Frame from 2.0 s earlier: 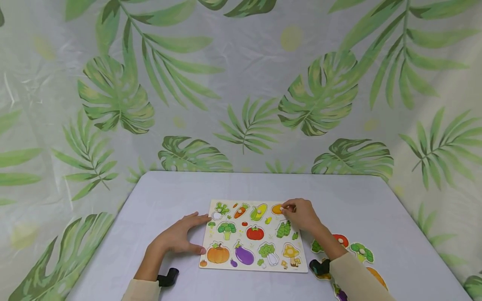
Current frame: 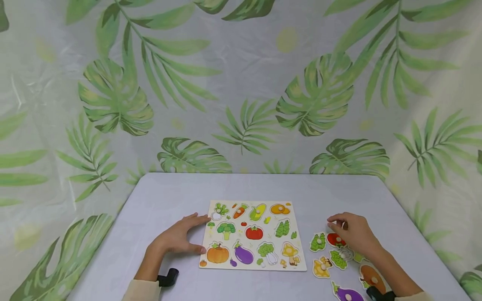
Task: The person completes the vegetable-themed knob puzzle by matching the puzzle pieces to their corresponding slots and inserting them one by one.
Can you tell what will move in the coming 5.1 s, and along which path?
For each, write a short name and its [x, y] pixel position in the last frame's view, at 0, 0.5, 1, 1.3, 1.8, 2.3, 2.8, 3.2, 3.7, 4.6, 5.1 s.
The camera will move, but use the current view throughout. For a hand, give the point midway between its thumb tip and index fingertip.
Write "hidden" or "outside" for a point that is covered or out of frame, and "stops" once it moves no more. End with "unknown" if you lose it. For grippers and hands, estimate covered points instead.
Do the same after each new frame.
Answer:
broccoli puzzle piece: [359, 258] [359, 258] [358, 251] [359, 251] [357, 245] [338, 235] [322, 228] [309, 222] [288, 220] [255, 224] [238, 226]
right hand: [329, 224] [352, 238] [359, 247] [360, 250] [360, 243] [339, 232] [324, 225] [311, 222] [291, 220] [259, 224] [243, 225]

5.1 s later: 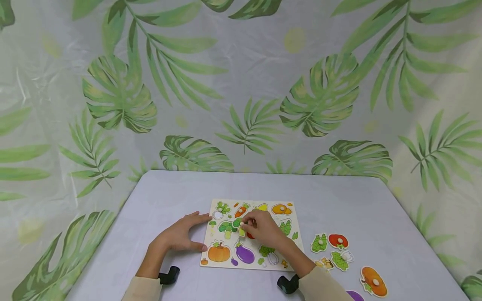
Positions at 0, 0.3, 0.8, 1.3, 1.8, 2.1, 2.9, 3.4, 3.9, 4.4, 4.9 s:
broccoli puzzle piece: [240, 226] [235, 227] [227, 228] stops
right hand: [244, 225] [239, 226] [231, 226] [230, 227] [230, 226] [231, 225] [250, 219] [262, 218] [283, 215] [307, 217] [328, 225]

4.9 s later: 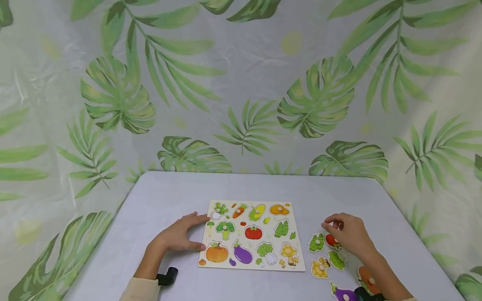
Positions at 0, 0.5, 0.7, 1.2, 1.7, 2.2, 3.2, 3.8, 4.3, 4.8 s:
red tomato puzzle piece: [333, 240] [333, 240] [334, 240] [334, 240] [335, 235] [331, 232] [299, 225] [282, 221] [268, 219] [257, 225]
purple eggplant puzzle piece: [345, 294] [345, 294] [345, 294] [345, 294] [345, 294] [345, 294] [327, 293] [320, 292] stops
right hand: [325, 225] [331, 234] [333, 237] [339, 241] [338, 233] [334, 230] [302, 224] [284, 220] [270, 219] [259, 223]

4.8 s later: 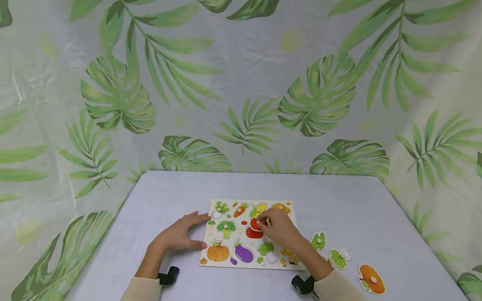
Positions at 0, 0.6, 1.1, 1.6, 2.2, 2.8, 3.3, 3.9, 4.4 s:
right hand: [260, 223] [254, 229] [254, 229] [256, 227] [276, 222] [303, 226] [315, 234] [316, 240] [318, 241]

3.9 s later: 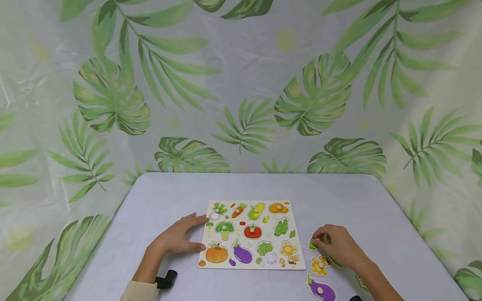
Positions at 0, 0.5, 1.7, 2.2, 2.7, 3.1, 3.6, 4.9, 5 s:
green pea pods puzzle piece: [316, 242] [316, 241] [313, 234] [303, 229] [293, 228] [286, 228] [282, 227] stops
right hand: [314, 239] [316, 240] [316, 233] [306, 228] [296, 227] [289, 227] [286, 227] [282, 227] [282, 227]

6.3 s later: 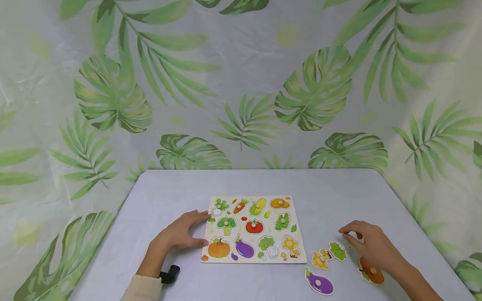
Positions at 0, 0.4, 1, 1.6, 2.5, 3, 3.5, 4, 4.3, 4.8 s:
orange pumpkin puzzle piece: [371, 271] [371, 271] [373, 271] [373, 270] [352, 251] [331, 235] [309, 225] [291, 222] [277, 226] [251, 234]
right hand: [342, 235] [358, 254] [366, 266] [372, 268] [351, 248] [330, 234] [309, 225] [291, 222] [277, 225] [253, 232]

